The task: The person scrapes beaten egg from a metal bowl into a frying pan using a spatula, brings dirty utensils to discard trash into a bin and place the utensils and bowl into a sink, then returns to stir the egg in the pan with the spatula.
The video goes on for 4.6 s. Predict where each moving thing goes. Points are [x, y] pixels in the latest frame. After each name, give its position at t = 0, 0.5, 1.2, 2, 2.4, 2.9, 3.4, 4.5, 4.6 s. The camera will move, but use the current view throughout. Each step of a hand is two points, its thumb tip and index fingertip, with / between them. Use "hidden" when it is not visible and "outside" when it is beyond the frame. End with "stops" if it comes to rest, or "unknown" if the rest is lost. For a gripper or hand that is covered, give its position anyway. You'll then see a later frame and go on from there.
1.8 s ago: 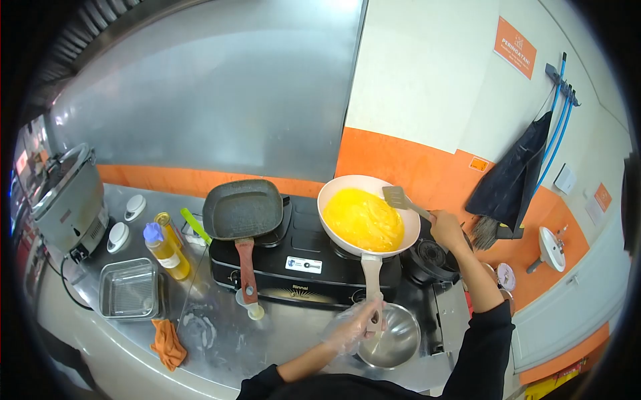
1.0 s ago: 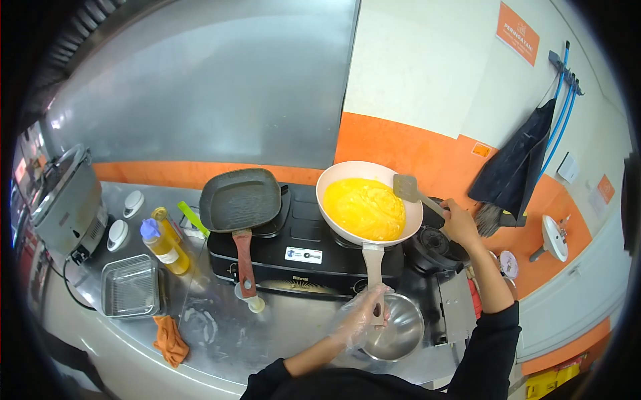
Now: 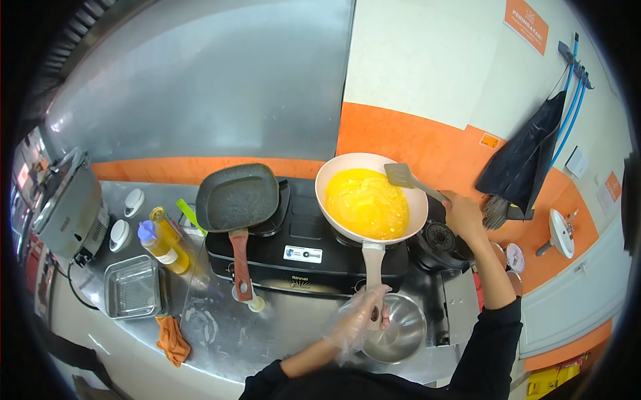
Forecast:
grey slotted spatula: [421, 186] [380, 159] [353, 186] [435, 198] [412, 213] [387, 187] [379, 184] [413, 213] [411, 209]
left hand: [381, 288]/[384, 293] [378, 288]/[376, 295] [379, 288]/[381, 294] [381, 286]/[377, 285] [380, 286]/[375, 282] [380, 285]/[373, 282] [378, 287]/[374, 283] [378, 287]/[363, 279] [379, 287]/[364, 279]
right hand: [445, 201]/[442, 193] [415, 158]/[409, 153] [345, 163]/[340, 162] [466, 185]/[457, 183] [440, 207]/[434, 207] [410, 190]/[406, 190] [407, 184]/[401, 177] [450, 200]/[442, 194] [447, 197]/[440, 191]

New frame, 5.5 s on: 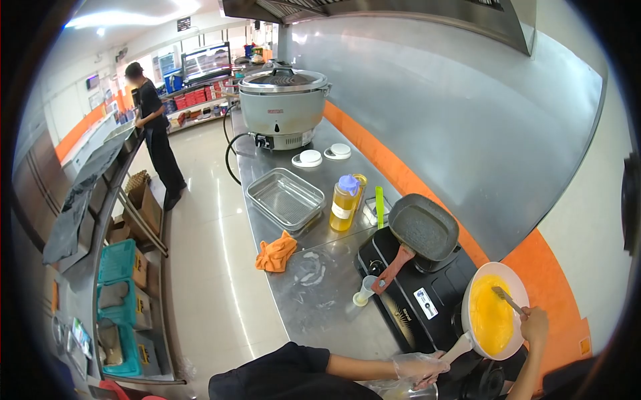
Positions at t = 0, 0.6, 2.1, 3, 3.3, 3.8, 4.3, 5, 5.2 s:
grey slotted spatula: [511, 302] [509, 339] [511, 312] [513, 363] [507, 348] [503, 315] [502, 313] [504, 355] [510, 358]
right hand: [523, 317]/[524, 311] [525, 354]/[526, 345] [513, 331]/[513, 327] [521, 377]/[518, 367] [516, 364]/[514, 354] [504, 333]/[505, 327] [501, 334]/[503, 323] [512, 375]/[511, 362] [520, 374]/[516, 366]

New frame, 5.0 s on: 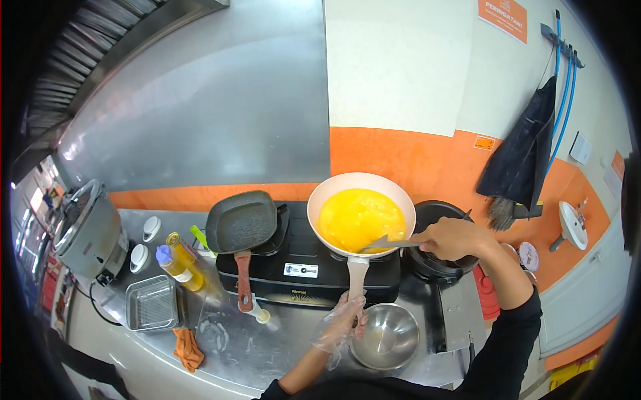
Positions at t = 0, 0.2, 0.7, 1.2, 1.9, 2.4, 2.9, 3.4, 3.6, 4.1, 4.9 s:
grey slotted spatula: [396, 244] [405, 238] [375, 206] [388, 207] [407, 240] [409, 229] [392, 208] [405, 193] [403, 193] [410, 235] [380, 220]
right hand: [424, 247]/[411, 240] [432, 239]/[422, 235] [395, 214]/[387, 210] [410, 216]/[397, 208] [438, 244]/[422, 237] [440, 237]/[438, 231] [420, 222]/[420, 215] [427, 206]/[428, 204] [428, 208]/[429, 205] [447, 237]/[440, 228] [406, 232]/[399, 224]

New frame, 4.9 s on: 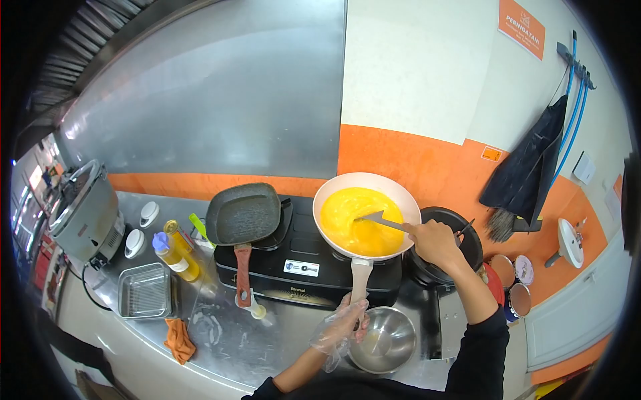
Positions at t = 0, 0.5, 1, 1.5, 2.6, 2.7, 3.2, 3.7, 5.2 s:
grey slotted spatula: [389, 223] [381, 204] [418, 243] [388, 250] [373, 213] [383, 223] [385, 259] [385, 231] [401, 234]
cream round frying pan: [367, 216] [366, 216] [359, 218] [352, 227] [343, 240] [343, 240] [341, 242] [347, 235] [368, 217]
right hand: [413, 237]/[407, 228] [407, 217]/[402, 209] [460, 242]/[455, 236] [418, 245]/[411, 238] [402, 207]/[395, 198] [417, 217]/[412, 207] [415, 223]/[413, 215] [409, 221]/[409, 216] [427, 233]/[421, 229]

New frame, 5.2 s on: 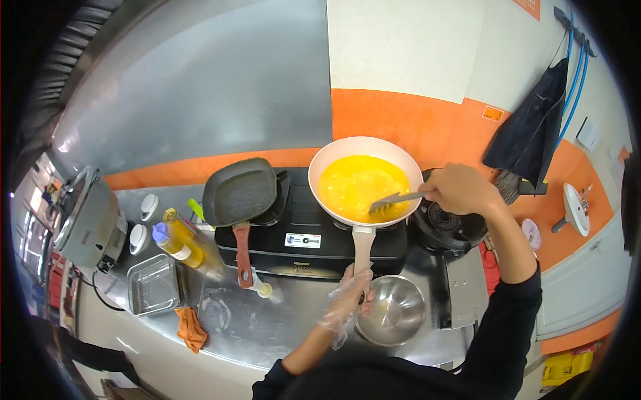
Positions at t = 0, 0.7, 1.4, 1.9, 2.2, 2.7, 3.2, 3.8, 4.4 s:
grey slotted spatula: [403, 198] [383, 168] [425, 207] [385, 174] [375, 162] [406, 180] [391, 200] [362, 169] [420, 197]
left hand: [368, 270]/[367, 265] [347, 267]/[351, 263] [340, 277]/[321, 257] [339, 277]/[323, 257] [339, 277]/[322, 257] [338, 277]/[320, 248] [338, 277]/[325, 246] stops
right hand: [430, 196]/[424, 192] [400, 176]/[398, 170] [458, 199]/[448, 194] [407, 169]/[403, 166] [393, 161]/[391, 159] [447, 171]/[439, 167] [420, 198]/[411, 195] [381, 175]/[382, 169] [460, 187]/[451, 183]

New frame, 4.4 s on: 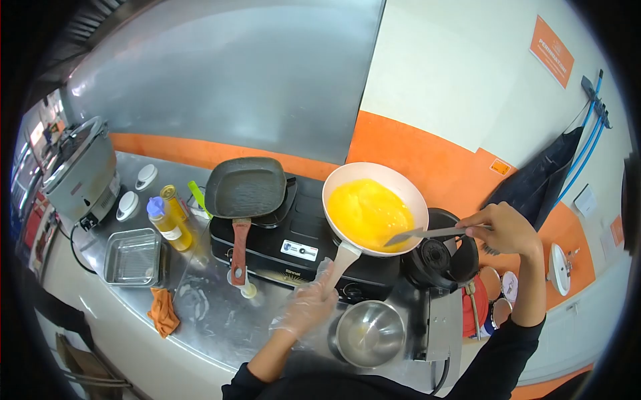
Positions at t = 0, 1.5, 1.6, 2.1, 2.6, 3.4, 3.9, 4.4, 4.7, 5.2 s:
grey slotted spatula: [431, 233] [419, 239] [423, 237] [417, 200] [389, 189] [371, 226] [392, 199] [430, 245] [409, 232] [389, 201]
right hand: [468, 231]/[461, 226] [448, 232]/[446, 232] [442, 239]/[443, 239] [437, 207]/[434, 204] [426, 191]/[409, 183] [404, 240]/[394, 231] [407, 211]/[401, 207] [463, 246]/[454, 238] [438, 238]/[431, 234] [406, 211]/[402, 207]

